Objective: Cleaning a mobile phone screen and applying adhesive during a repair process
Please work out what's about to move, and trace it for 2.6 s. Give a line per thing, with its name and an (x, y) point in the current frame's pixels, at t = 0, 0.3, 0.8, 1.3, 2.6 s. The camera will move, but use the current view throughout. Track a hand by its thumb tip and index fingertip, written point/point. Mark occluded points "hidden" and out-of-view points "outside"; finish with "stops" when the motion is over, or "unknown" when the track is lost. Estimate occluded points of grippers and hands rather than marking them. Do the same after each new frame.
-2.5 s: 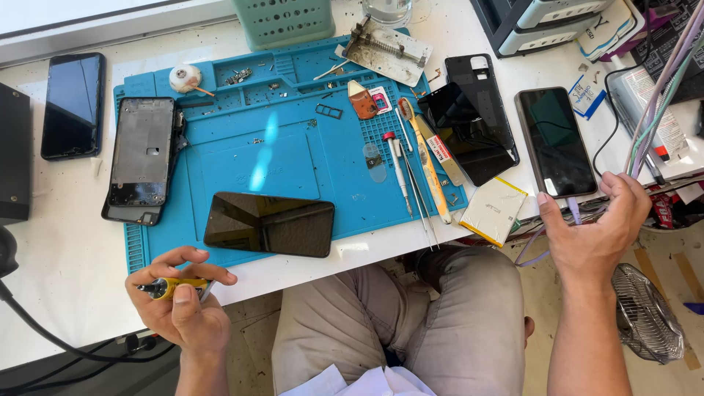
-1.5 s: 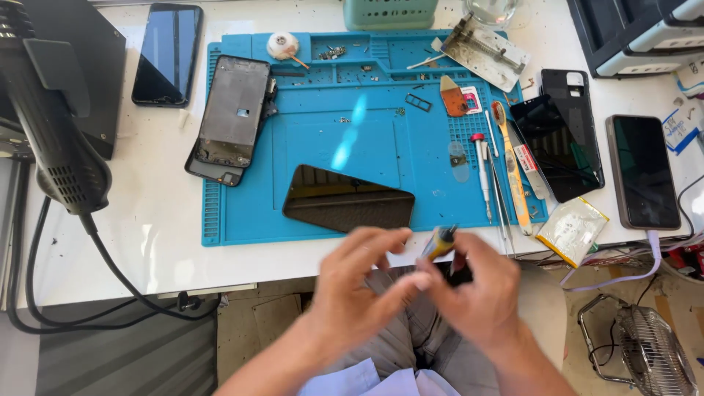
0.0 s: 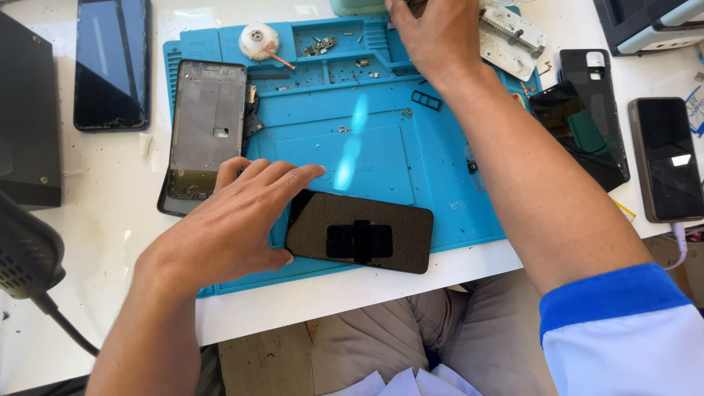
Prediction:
black smartphone with glossy screen: (359, 231) (359, 231) (358, 230) (359, 228) (378, 203)
left hand: (280, 257)/(320, 175) (285, 261)/(318, 176) (286, 264)/(317, 173) (287, 264)/(320, 172) (325, 260)/(333, 158)
right hand: outside outside/(443, 10) (472, 273)/(478, 213) (420, 273)/(438, 193) (450, 231)/(431, 136)

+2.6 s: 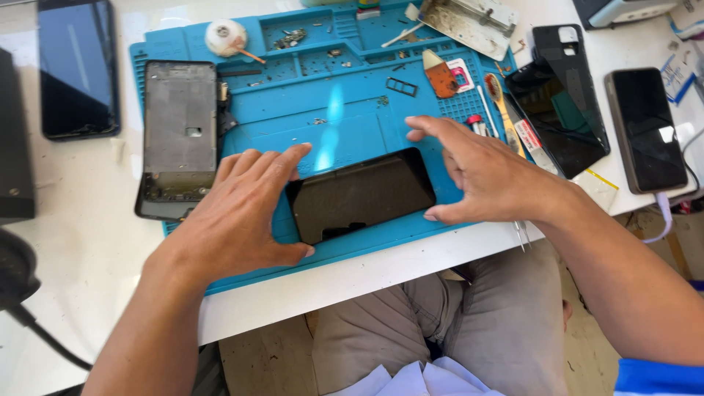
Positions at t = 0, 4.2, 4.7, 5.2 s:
left hand: (309, 256)/(310, 152) (226, 243)/(245, 240) (220, 254)/(242, 249) (505, 342)/(510, 306)

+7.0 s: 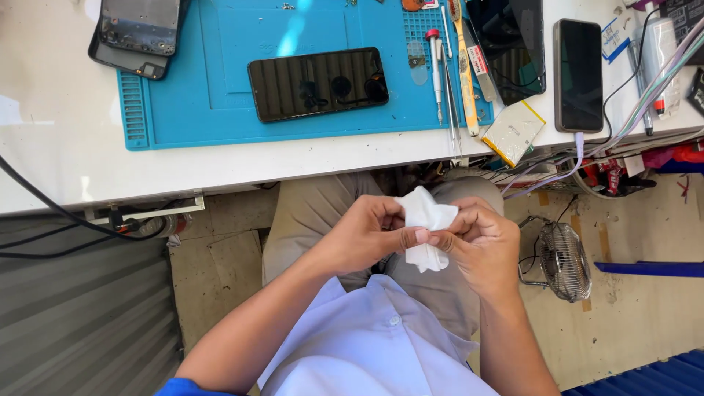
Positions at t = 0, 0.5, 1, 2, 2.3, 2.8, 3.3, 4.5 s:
white tissue: (426, 228) (415, 211) (429, 208) (441, 169) (429, 179) (430, 187) (436, 177) outside
left hand: (428, 235)/(420, 234) (422, 193)/(421, 194) (427, 203)/(411, 198) (426, 188)/(430, 161) (422, 183)/(424, 170) (420, 188)/(426, 155) (422, 185)/(429, 167) (342, 92)/(362, 75)
right hand: (431, 233)/(453, 230) (447, 236)/(474, 246) (418, 226)/(424, 184) (442, 180)/(464, 174) (439, 183)/(440, 181) (440, 192)/(437, 169) (438, 185)/(444, 168) outside

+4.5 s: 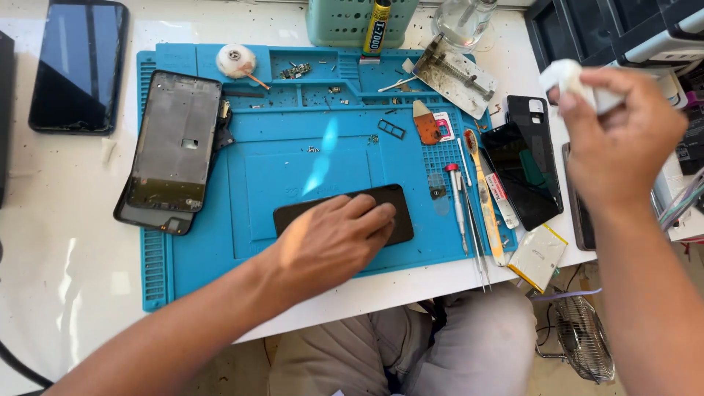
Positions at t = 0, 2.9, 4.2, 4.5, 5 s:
white tissue: (572, 86) hidden (423, 212) (415, 194) (407, 163)
left hand: (367, 238)/(387, 220) (381, 225)/(400, 203) (382, 223)/(403, 198) (383, 222)/(404, 192) (383, 223)/(404, 198)

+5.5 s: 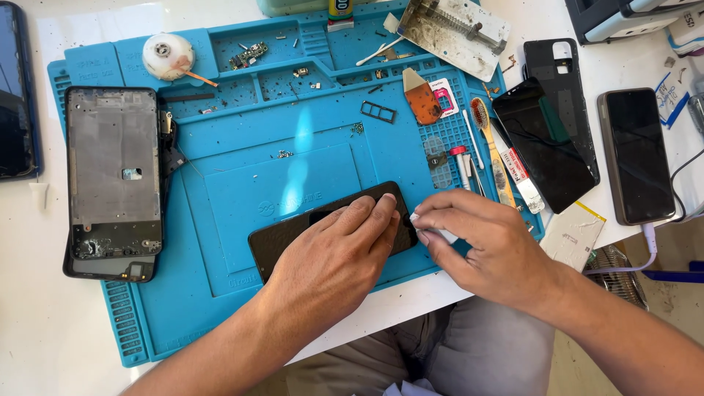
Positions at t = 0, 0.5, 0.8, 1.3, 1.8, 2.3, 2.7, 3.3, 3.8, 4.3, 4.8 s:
white tissue: (429, 225) (416, 201) (388, 185) (387, 185) (371, 188) (308, 211) (254, 231) (317, 178) (393, 183) (399, 194) (398, 191)
left hand: (375, 242)/(398, 209) (376, 244)/(399, 206) (375, 245)/(396, 207) (400, 274)/(390, 210) (405, 278)/(385, 208) (409, 286)/(384, 225) (410, 288)/(385, 237) (409, 287)/(387, 215) (407, 289)/(389, 217) (402, 287)/(390, 215) (401, 283)/(391, 214)
right hand: (423, 232)/(415, 219) (405, 202)/(401, 198) (393, 182)/(387, 183) (398, 173)/(380, 180) (379, 172)/(365, 184) (311, 200)/(307, 210) (249, 215)/(251, 231) (305, 175)/(300, 174) (390, 197)/(379, 178) (402, 198)/(394, 181) (406, 189)/(395, 188)

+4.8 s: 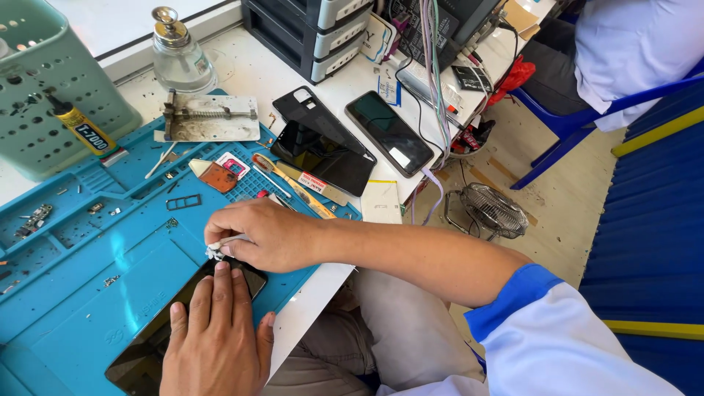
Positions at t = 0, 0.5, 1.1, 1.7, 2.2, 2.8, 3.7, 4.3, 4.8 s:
black smartphone with glossy screen: (187, 328) (205, 308) (190, 323) (194, 320) (197, 320) (204, 316) (203, 318) (197, 321) (197, 321)
white tissue: (220, 249) (229, 236) (202, 257) (197, 262) (152, 307) (99, 369) (107, 368) (164, 305) (150, 322)
left hand: (275, 314)/(235, 268) (283, 304)/(244, 261) (270, 313)/(222, 271) (274, 309)/(223, 270) (274, 314)/(223, 278) (275, 314)/(242, 297) (275, 318)/(237, 290) (276, 317)/(220, 275) (274, 320)/(219, 277)
right hand: (225, 244)/(216, 248) (227, 225)/(217, 227) (210, 252)/(191, 254) (192, 254)/(191, 261) (151, 292)/(160, 306) (99, 346)/(110, 358) (122, 342)/(128, 354) (177, 289)/(159, 308) (156, 311)/(157, 318)

